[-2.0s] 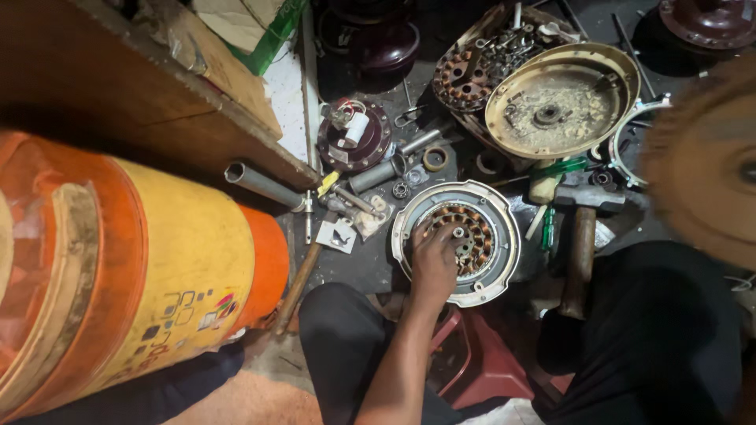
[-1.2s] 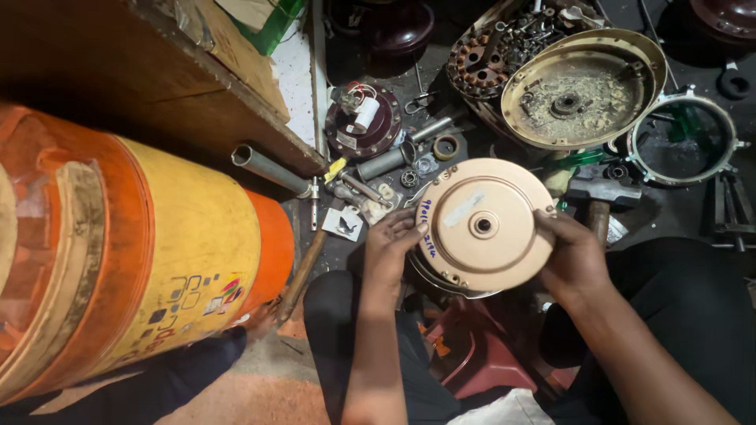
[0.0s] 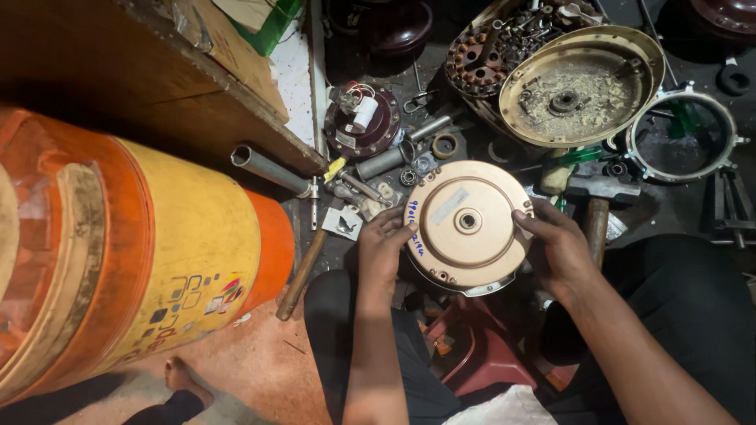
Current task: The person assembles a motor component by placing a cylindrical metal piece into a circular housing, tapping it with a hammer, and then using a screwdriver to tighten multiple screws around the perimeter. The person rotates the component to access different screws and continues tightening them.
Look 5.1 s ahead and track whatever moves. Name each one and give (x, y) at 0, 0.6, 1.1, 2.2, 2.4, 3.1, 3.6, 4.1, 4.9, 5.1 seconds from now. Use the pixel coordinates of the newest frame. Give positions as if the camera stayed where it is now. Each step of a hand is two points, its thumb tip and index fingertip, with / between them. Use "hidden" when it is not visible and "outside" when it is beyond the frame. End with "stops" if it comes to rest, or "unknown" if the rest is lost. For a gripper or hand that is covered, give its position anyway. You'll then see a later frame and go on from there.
steel-headed hammer with wooden handle: (598, 217) (598, 217) (598, 217) (598, 217) (598, 217) (601, 209) (597, 220) (520, 240) (497, 237) (498, 233)
left hand: (414, 224)/(408, 206) (441, 225)/(436, 203) (440, 227)/(436, 202) (440, 230)/(441, 217) (440, 227)/(441, 211) (479, 266)/(437, 197) (452, 255)/(435, 199) (492, 257)/(431, 188) (499, 250)/(424, 194) (493, 253)/(424, 194)
right hand: (521, 214)/(516, 200) (509, 214)/(516, 194) (505, 229)/(496, 208) (510, 229)/(500, 216) (508, 228)/(498, 214) (564, 244)/(615, 198) (576, 235)/(614, 197) (526, 280)/(529, 215) (513, 275)/(504, 216) (516, 272)/(505, 212)

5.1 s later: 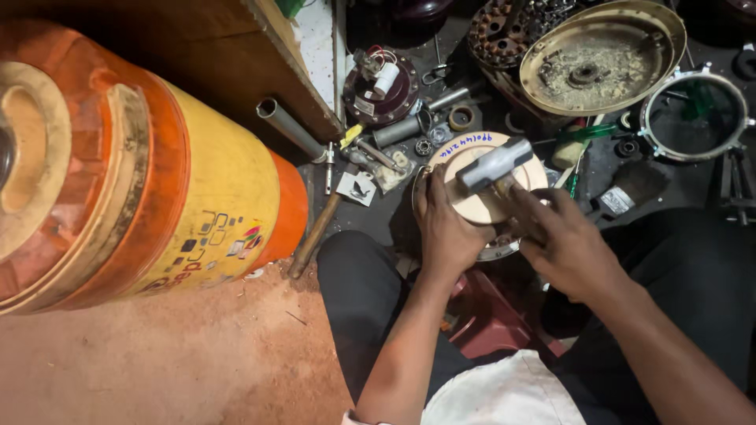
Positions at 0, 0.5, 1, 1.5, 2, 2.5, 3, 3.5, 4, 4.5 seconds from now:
steel-headed hammer with wooden handle: (513, 194) (516, 196) (577, 230) (602, 232) (598, 230) stops
left hand: (501, 226)/(437, 165) (487, 223)/(435, 169) (494, 231)/(438, 169) (484, 233)/(439, 168) (482, 234)/(437, 172) (482, 235)/(437, 171) (488, 232)/(441, 170) (481, 238)/(437, 167) stops
right hand: (523, 244)/(516, 184) (521, 249)/(519, 188) (565, 258)/(592, 204) (590, 246)/(608, 208) (584, 244)/(604, 208) (582, 246)/(602, 209) (581, 248)/(598, 212) (583, 253)/(597, 215) stops

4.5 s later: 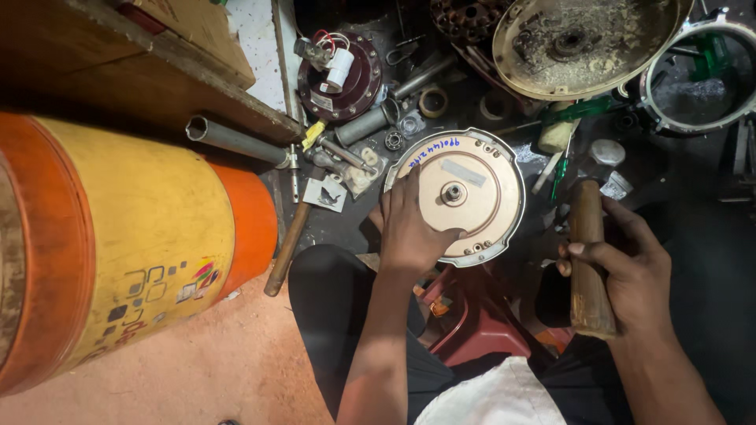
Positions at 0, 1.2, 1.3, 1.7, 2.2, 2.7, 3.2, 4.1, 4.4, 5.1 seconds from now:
steel-headed hammer with wooden handle: (587, 224) (586, 230) (586, 230) (585, 229) (583, 228) (552, 225) (496, 202) (514, 192) (496, 201) (500, 199)
short grey metal pipe: (367, 123) (379, 115) (378, 112) (424, 172) (451, 189) (452, 182) (448, 207) (452, 201) (451, 207) (455, 208)
left hand: (462, 235)/(414, 161) (375, 131)/(372, 112) (377, 129)/(365, 109) (430, 190)/(403, 154) (465, 201)/(442, 171) (463, 200)/(440, 170) (467, 196)/(448, 176) (476, 196)/(464, 182) stops
right hand: (575, 247)/(595, 201) (575, 249)/(592, 204) (575, 249)/(593, 204) (574, 249)/(591, 204) (569, 249)/(589, 202) (543, 278)/(566, 203) (518, 269)/(499, 196) (516, 260)/(503, 189) (519, 265)/(496, 194) (523, 263)/(502, 192)

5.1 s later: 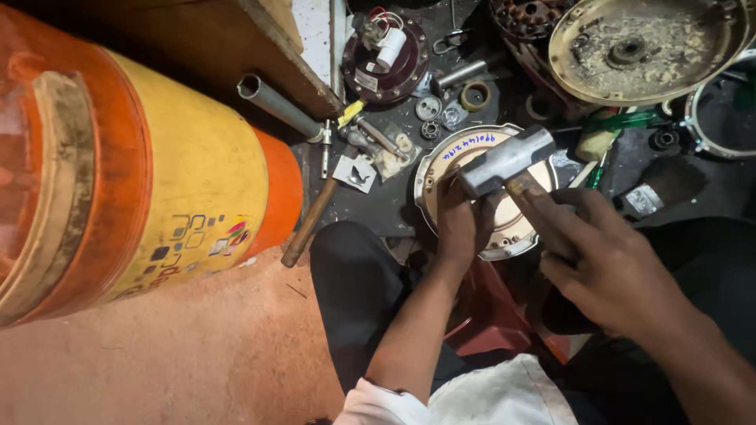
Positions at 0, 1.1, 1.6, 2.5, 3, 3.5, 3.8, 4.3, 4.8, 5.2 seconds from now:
steel-headed hammer with wooden handle: (532, 198) (538, 199) (533, 200) (527, 210) (538, 204) (534, 209) (562, 217) (628, 182) (692, 148) (741, 122)
short grey metal pipe: (481, 203) (484, 200) (481, 200) (481, 212) (480, 202) (479, 206) (495, 176) (504, 172) (386, 163) (407, 163)
left hand: (502, 190)/(494, 175) (505, 192)/(496, 173) (500, 192)/(494, 175) (497, 197)/(494, 173) (500, 194)/(491, 169) (496, 197)/(490, 172) (497, 195)/(480, 163) (516, 190)/(494, 150) (398, 169)/(380, 160) (410, 178)/(395, 161)
right hand: (545, 263)/(536, 191) (545, 262)/(543, 197) (548, 263)/(545, 188) (542, 273)/(524, 204) (549, 267)/(543, 197) (536, 270)/(529, 205) (565, 280)/(574, 213) (713, 143)/(749, 93) (627, 168)/(652, 127) (494, 200)/(485, 172)

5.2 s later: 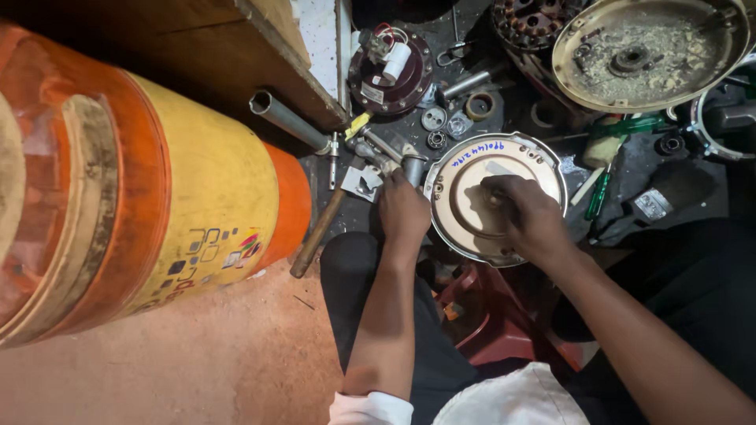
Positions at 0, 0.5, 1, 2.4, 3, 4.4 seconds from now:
green-handled screwdriver: (598, 195) (598, 195) (598, 195) hidden (607, 204) (510, 261)
left hand: (416, 187)/(400, 171) (446, 193)/(426, 177) (445, 198)/(421, 179) (446, 212)/(419, 185) (459, 242)/(450, 260) (463, 218)/(459, 219)
right hand: (501, 208)/(491, 180) (488, 199)/(504, 183) (489, 202)/(500, 184) (590, 190)/(622, 163) (609, 189)/(614, 179) (520, 259)/(513, 234)

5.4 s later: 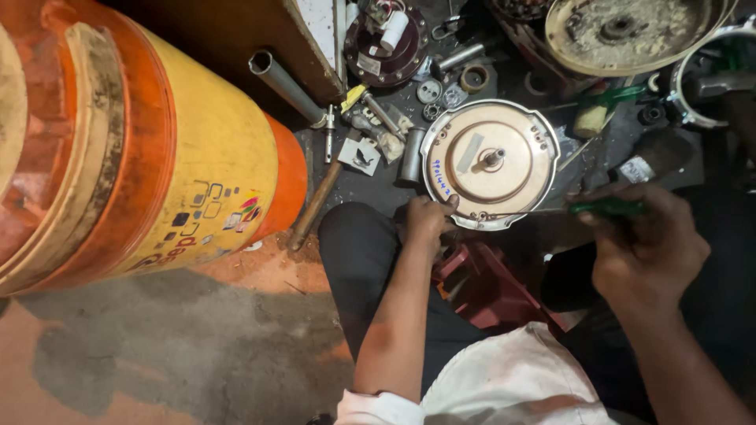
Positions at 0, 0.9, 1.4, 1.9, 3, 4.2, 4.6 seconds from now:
green-handled screwdriver: (597, 208) (486, 212) (517, 198) (604, 205) (531, 219) (589, 203) (511, 214)
right hand: (587, 211)/(613, 187) (500, 209)/(473, 189) (525, 203)/(508, 182) (598, 209)/(626, 173) (544, 223)/(530, 202) (577, 203)/(612, 185) (524, 218)/(516, 198)

